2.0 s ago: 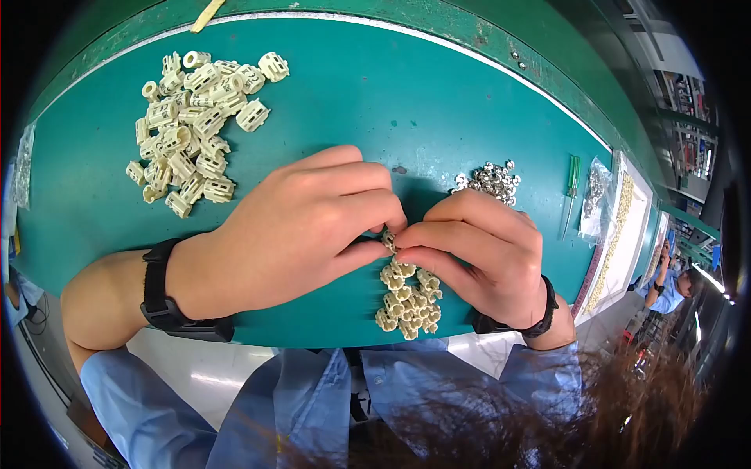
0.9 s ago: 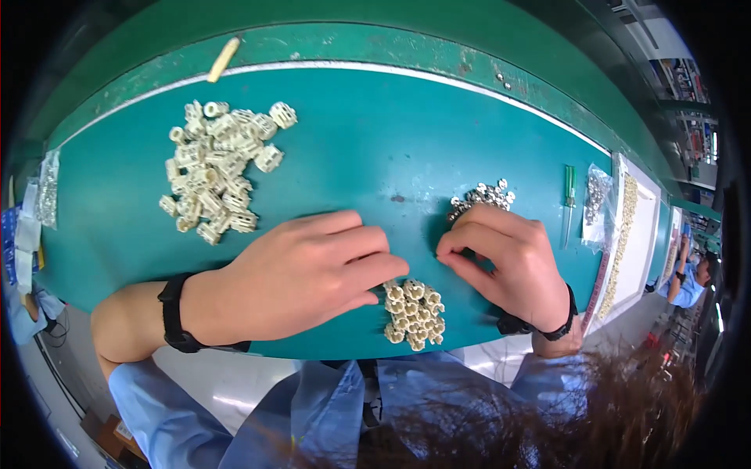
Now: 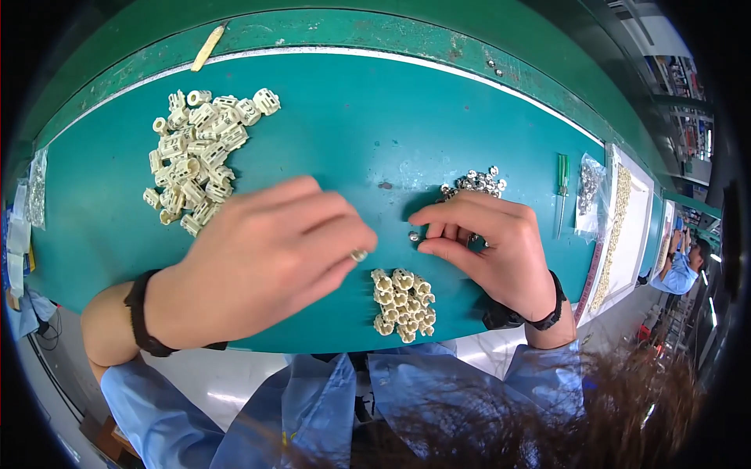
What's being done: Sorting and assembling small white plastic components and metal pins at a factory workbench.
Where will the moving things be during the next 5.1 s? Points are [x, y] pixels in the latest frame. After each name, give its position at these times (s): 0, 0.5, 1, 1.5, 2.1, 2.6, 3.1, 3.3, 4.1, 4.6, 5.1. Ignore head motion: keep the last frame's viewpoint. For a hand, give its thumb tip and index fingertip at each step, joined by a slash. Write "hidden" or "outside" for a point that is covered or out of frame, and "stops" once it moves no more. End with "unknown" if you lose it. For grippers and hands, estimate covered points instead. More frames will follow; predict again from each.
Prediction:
white plastic socket housing: [359, 253] [377, 255] [373, 254] [372, 252] [373, 251] [386, 245] [408, 269] [408, 269] [408, 269] hidden hidden
white plastic socket housing: [266, 101] [266, 101] [266, 101] [266, 101] [266, 101] [266, 101] [275, 104] [279, 105] [378, 231] [383, 243] [386, 244]
small metal contact pin: [414, 237] [407, 237] [393, 248] [370, 258] [372, 251] hidden hidden hidden hidden hidden hidden
small metal contact pin: hidden hidden hidden hidden hidden [415, 224] [449, 236] [451, 242] [435, 236] [399, 244] [397, 242]
left hand: [325, 247]/[342, 238] [356, 267]/[375, 252] [351, 267]/[371, 248] [352, 264]/[363, 244] [354, 257]/[368, 238] [358, 250]/[388, 232] [295, 108]/[313, 63] [294, 103]/[313, 68] [384, 240]/[410, 213] [381, 254]/[394, 230] [379, 253]/[391, 228]
right hand: [425, 250]/[421, 235] [422, 244]/[421, 231] [401, 257]/[402, 240] [377, 269]/[377, 253] [380, 262]/[382, 245] [425, 237]/[425, 217] [456, 250]/[459, 233] [461, 251]/[464, 238] [445, 246]/[446, 231] [408, 255]/[414, 239] [407, 254]/[411, 237]

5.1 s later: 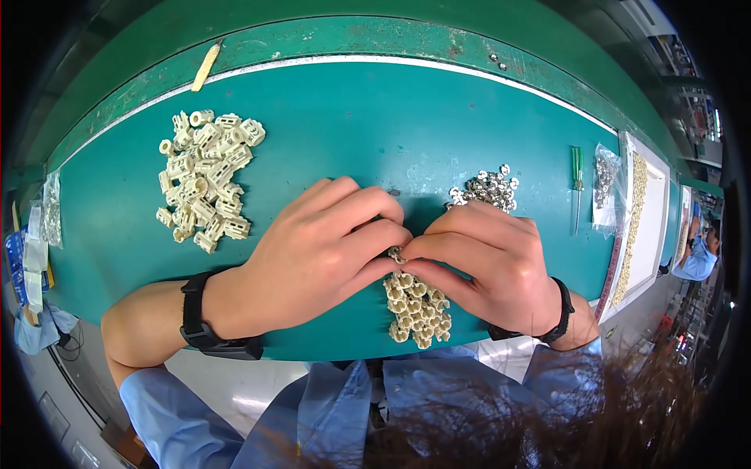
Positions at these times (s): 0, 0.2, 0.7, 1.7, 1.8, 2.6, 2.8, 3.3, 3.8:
white plastic socket housing: [397, 253] [404, 254] [405, 278] [397, 279] stops
white plastic socket housing: [237, 227] [237, 227] [237, 227] [267, 241] [268, 241] [381, 260] stops
small metal contact pin: hidden hidden hidden hidden hidden [397, 249] [394, 256] [377, 232] [377, 238]
left hand: [385, 268]/[394, 244] [392, 266]/[405, 243] [378, 268]/[431, 260] [217, 269]/[226, 251] [231, 269]/[240, 252] [345, 271]/[355, 264] [342, 269]/[351, 264] [330, 269]/[335, 266] [336, 265]/[342, 261]
right hand: [412, 269]/[414, 253] [424, 267]/[426, 250] [502, 236]/[501, 222] [453, 269]/[443, 263] [447, 268]/[437, 261] [409, 256]/[407, 239] [403, 258]/[393, 244] [389, 242]/[366, 227] [396, 243]/[380, 231]

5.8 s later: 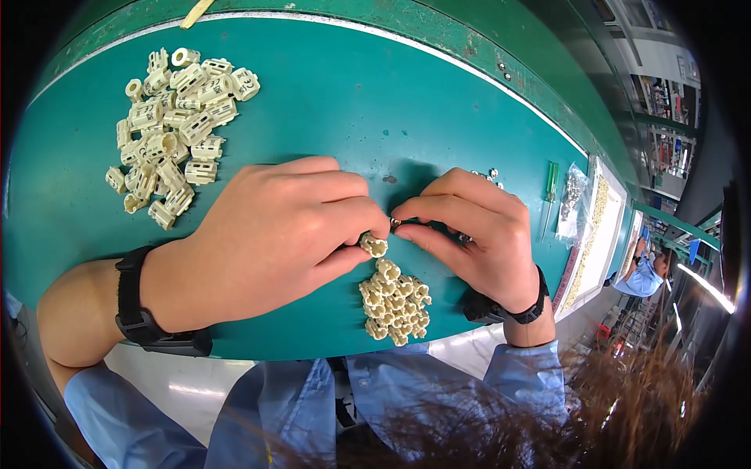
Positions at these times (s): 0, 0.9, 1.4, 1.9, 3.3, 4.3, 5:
white plastic socket housing: [373, 244] [372, 244] [371, 243] [370, 246] [389, 262] stops
white plastic socket housing: hidden hidden hidden hidden [518, 210] [387, 252] [374, 248]
small metal contact pin: [394, 223] [372, 244] [390, 233] hidden hidden hidden hidden
small metal contact pin: hidden hidden hidden hidden [568, 217] [473, 183] [448, 177]
right hand: [405, 233]/[403, 215] [382, 260]/[383, 240] [398, 251]/[404, 227] [495, 218]/[505, 199] [569, 218]/[574, 216] [482, 190]/[484, 174] [462, 184]/[463, 170]

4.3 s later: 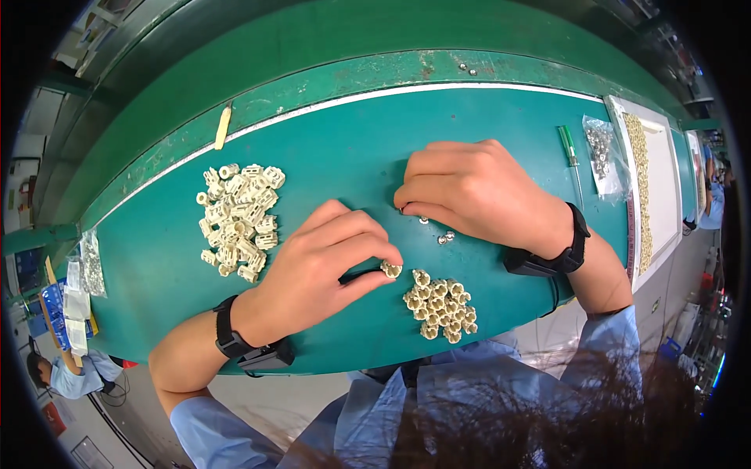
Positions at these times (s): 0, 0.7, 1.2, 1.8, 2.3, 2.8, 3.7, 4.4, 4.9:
white plastic socket housing: [391, 269] [388, 268] [380, 267] [381, 268] [390, 272] [410, 287] [410, 287] hidden hidden
white plastic socket housing: hidden hidden hidden hidden hidden [270, 245] [384, 265] [374, 260] [379, 275]
small metal contact pin: [401, 210] [391, 211] [365, 266] [368, 265] hidden hidden hidden hidden hidden
small metal contact pin: hidden hidden hidden hidden [407, 212] [434, 226] [401, 254] [378, 265] hidden
left hand: [379, 279]/[392, 262] [371, 277]/[380, 257] [361, 273]/[360, 257] [363, 270]/[363, 254] [372, 275]/[385, 256] [279, 270]/[278, 244] [373, 275]/[374, 260] [366, 271]/[368, 252] [361, 287]/[377, 269]
right hand: [413, 211]/[406, 201] [406, 210]/[397, 203] [378, 273]/[371, 259] [381, 269]/[377, 256] [428, 218]/[419, 203] [442, 229]/[446, 217] [411, 261]/[405, 246] [391, 267]/[383, 254] [426, 239]/[422, 230]

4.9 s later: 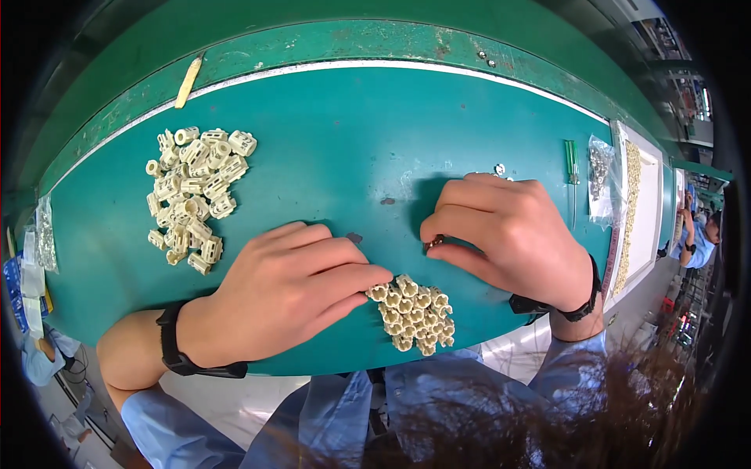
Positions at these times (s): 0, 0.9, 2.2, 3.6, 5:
white plastic socket housing: [378, 291] [417, 296] hidden hidden hidden
white plastic socket housing: hidden hidden [373, 271] [370, 290] [375, 280]
small metal contact pin: [429, 245] [456, 242] [374, 277] hidden hidden
left hand: [350, 299]/[376, 281] [199, 276]/[216, 255] [357, 275]/[361, 255] [357, 301]/[367, 279] [313, 267]/[333, 250]
right hand: [440, 249]/[440, 238] [466, 250]/[472, 236] [389, 284]/[389, 266] [451, 248]/[447, 231] [447, 236]/[431, 217]

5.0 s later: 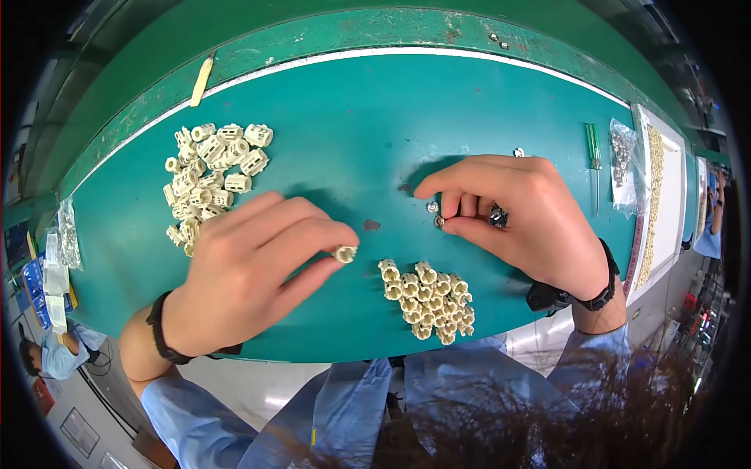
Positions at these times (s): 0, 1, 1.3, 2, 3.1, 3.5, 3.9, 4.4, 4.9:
white plastic socket housing: [344, 252] [372, 246] [374, 247] [377, 249] [404, 268] [404, 268] [404, 268] [404, 268] hidden
white plastic socket housing: hidden hidden hidden hidden [411, 253] [399, 242] [388, 244] [401, 239] [408, 258]
small metal contact pin: [439, 220] [363, 252] [363, 253] hidden hidden hidden hidden hidden hidden
small metal contact pin: hidden hidden hidden [415, 209] [458, 218] [410, 248] [393, 248] hidden hidden
left hand: [318, 256]/[334, 239] [349, 253]/[352, 237] unknown
right hand: [450, 225]/[433, 205] [388, 253]/[375, 240] [383, 255]/[372, 239] [434, 212]/[425, 195] [472, 223]/[475, 215] [433, 253]/[429, 236] [410, 257]/[406, 239] [448, 236]/[444, 218] [501, 210]/[497, 199]

